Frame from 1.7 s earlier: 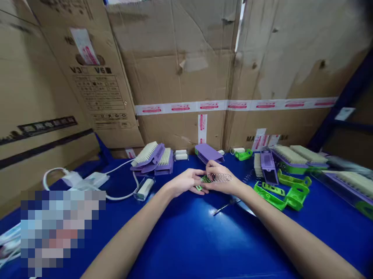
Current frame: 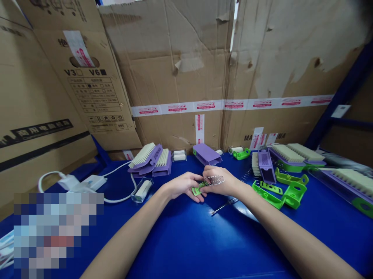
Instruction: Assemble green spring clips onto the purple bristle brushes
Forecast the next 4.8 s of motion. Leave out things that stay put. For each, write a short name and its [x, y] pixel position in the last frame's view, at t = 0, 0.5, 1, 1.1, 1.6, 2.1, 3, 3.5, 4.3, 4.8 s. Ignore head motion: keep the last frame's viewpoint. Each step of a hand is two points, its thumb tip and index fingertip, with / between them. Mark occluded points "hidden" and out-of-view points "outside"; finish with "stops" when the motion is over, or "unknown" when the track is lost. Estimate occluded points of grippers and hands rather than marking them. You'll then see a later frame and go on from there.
small green slotted clip plate: [198, 189] [197, 195] [199, 186] [200, 186] [200, 183] [197, 174] [199, 170] [199, 170] [197, 167] [196, 171]
metal coil spring: [214, 180] [212, 180] [209, 176] [213, 168] [209, 176] [213, 174] [217, 169] [219, 165] [215, 160] hidden
left hand: [202, 190]/[211, 186] [201, 196]/[209, 194] [206, 189]/[210, 185] [206, 188]/[209, 181] [203, 192]/[208, 185] [201, 176]/[206, 170] [200, 169]/[201, 160] [201, 170]/[203, 160] [199, 167]/[200, 160] [200, 170]/[200, 162]
right hand: [203, 191]/[208, 186] [201, 197]/[208, 188] [200, 189]/[205, 181] [201, 188]/[201, 177] [202, 187]/[200, 180] [203, 176]/[200, 172] [203, 170]/[201, 166] [201, 169]/[202, 164] [207, 159]/[221, 144] [203, 171]/[197, 165]

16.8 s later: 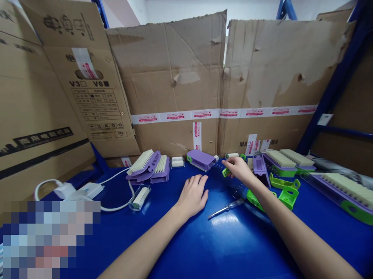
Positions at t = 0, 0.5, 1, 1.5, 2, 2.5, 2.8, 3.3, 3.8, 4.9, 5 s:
small green slotted clip plate: [226, 172] [227, 164] [221, 170] [223, 165] [217, 156] [208, 155] [207, 157] stops
purple brush body: [201, 160] [201, 160] [200, 159] [209, 161] [211, 160] [207, 167] [206, 169] [207, 174] stops
left hand: [207, 190]/[209, 178] [207, 190]/[209, 178] [200, 174]/[199, 161] [207, 179]/[205, 161] [206, 171]/[202, 156] [212, 179]/[195, 162] [209, 178]/[195, 159] [207, 175]/[209, 161] [205, 172]/[201, 162] [202, 159]/[212, 158] [203, 159]/[212, 158]
right hand: [221, 162]/[224, 165] [219, 162]/[223, 159] [216, 163]/[221, 161] [222, 162]/[223, 159] [217, 157]/[220, 150] [206, 161]/[210, 146] [205, 164]/[211, 149] [202, 168]/[205, 152] stops

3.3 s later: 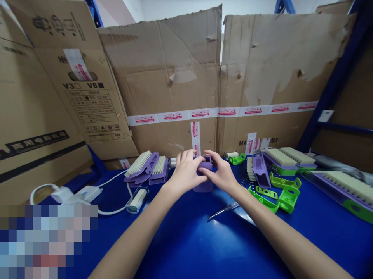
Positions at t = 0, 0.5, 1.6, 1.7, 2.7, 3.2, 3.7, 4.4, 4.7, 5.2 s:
small green slotted clip plate: [205, 159] [204, 160] [205, 160] [205, 160] [203, 160] [202, 160] [201, 157] [198, 152] [196, 158] [199, 150]
left hand: [205, 176]/[207, 161] [203, 173]/[199, 163] [200, 160]/[210, 158] [200, 160]/[210, 158] [204, 163]/[199, 165] [211, 166]/[197, 170] [200, 158]/[193, 164] [204, 150]/[201, 151] [202, 162]/[204, 159] [199, 153]/[206, 151]

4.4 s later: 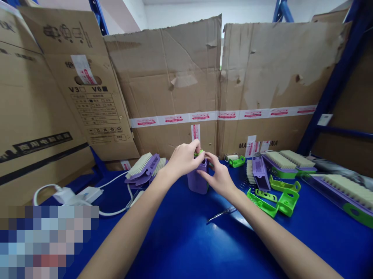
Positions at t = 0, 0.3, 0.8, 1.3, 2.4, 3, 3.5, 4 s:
left hand: [204, 153]/[201, 154] [201, 165]/[203, 161] [199, 156]/[205, 153] [202, 161]/[207, 158] [200, 160]/[203, 158] [199, 158]/[204, 157] [199, 158]/[201, 160] [198, 161]/[201, 162]

